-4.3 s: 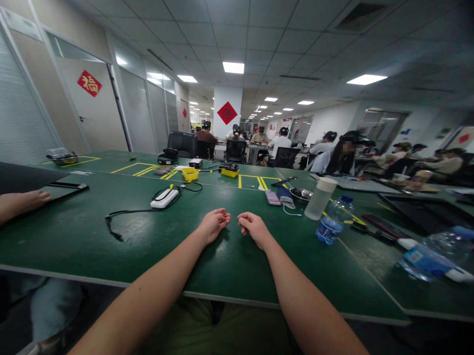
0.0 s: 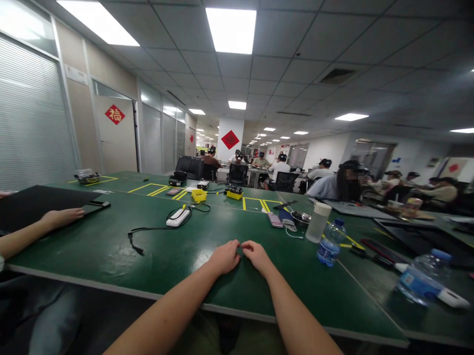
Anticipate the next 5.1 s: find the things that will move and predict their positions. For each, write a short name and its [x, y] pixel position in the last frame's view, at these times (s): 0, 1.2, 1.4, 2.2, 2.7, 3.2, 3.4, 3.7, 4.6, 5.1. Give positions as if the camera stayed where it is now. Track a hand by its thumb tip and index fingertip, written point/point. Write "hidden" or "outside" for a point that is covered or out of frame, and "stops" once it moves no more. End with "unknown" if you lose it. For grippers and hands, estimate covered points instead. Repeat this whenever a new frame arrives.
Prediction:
left hand: [238, 256]/[239, 249] [235, 257]/[240, 257] [235, 257]/[239, 259] [234, 255]/[240, 251] [235, 256]/[240, 253] [236, 254]/[237, 252] [236, 253]/[238, 251] stops
right hand: [244, 251]/[240, 248] [241, 257]/[241, 256] [240, 259]/[240, 258] [244, 254]/[240, 251] [244, 254]/[241, 253] [243, 253]/[241, 253] [244, 252]/[241, 250] [244, 252]/[240, 248] [241, 250]/[241, 250] [243, 247]/[241, 246]

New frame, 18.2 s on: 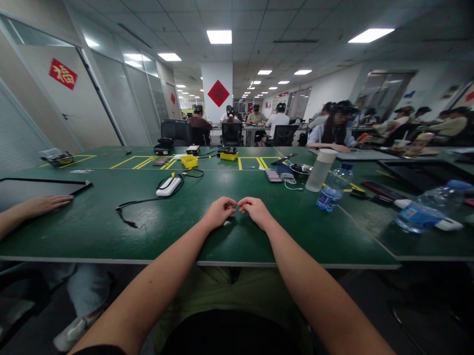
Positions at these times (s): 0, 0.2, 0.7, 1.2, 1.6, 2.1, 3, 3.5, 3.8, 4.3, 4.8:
small dark metallic object: [236, 206] [237, 208] [236, 205] [236, 208] [236, 208] [236, 205] [235, 206] [236, 203] [237, 205] [226, 205] hidden
left hand: [235, 211]/[236, 206] [234, 211]/[238, 206] [235, 210]/[236, 207] [236, 212]/[235, 207] [236, 212]/[235, 207] [235, 209]/[239, 205] [236, 205]/[237, 201] [233, 201]/[236, 203] [238, 208]/[239, 203] [226, 202]/[227, 199] [229, 200]/[225, 203]
right hand: [243, 207]/[238, 205] [241, 208]/[239, 204] [242, 206]/[239, 204] [239, 208]/[240, 206] [241, 208]/[239, 205] [238, 208]/[238, 204] [235, 213]/[233, 204] [237, 210]/[236, 202] [236, 212]/[235, 204] [240, 209]/[236, 202] [240, 209]/[236, 205]

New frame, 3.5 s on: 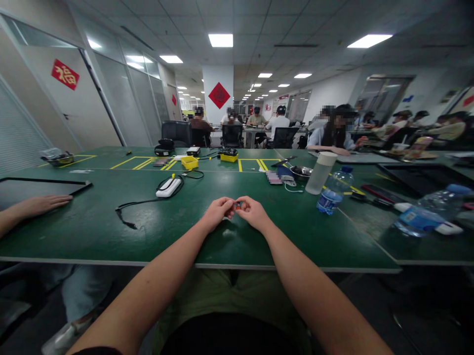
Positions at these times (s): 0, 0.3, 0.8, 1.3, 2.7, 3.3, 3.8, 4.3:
small dark metallic object: [236, 205] [237, 207] [226, 207] hidden hidden [239, 209] stops
left hand: [234, 203]/[236, 205] [238, 210]/[239, 205] [227, 204]/[227, 201] [229, 202]/[226, 205] [194, 200]/[189, 207] [231, 211]/[237, 201] [231, 211]/[236, 210] [235, 209]/[237, 205]
right hand: [237, 212]/[236, 204] [237, 214]/[235, 206] [240, 211]/[236, 204] [240, 211]/[236, 207] [239, 213]/[235, 213] [245, 216]/[239, 209] [237, 219]/[237, 217] [241, 208]/[241, 206]

